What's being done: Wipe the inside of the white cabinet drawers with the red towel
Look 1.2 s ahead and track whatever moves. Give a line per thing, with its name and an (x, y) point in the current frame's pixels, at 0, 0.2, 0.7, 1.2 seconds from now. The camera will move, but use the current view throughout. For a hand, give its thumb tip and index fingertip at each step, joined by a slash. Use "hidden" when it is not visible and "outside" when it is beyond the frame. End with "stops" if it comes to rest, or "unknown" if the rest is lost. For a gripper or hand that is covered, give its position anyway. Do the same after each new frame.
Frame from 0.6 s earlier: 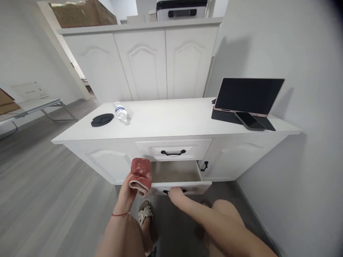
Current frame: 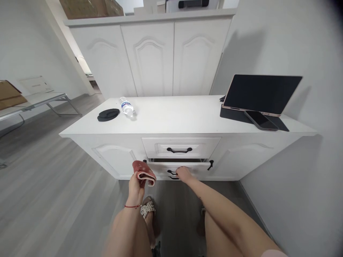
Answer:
red towel: (144, 173) (147, 172) (152, 170) (145, 171)
left hand: (140, 172)/(138, 173) (143, 172)/(142, 173) (148, 170)/(147, 171) (142, 171)/(141, 172)
right hand: (176, 175)/(178, 175) (177, 173)/(178, 172) (177, 169)/(178, 169) (185, 173)/(181, 171)

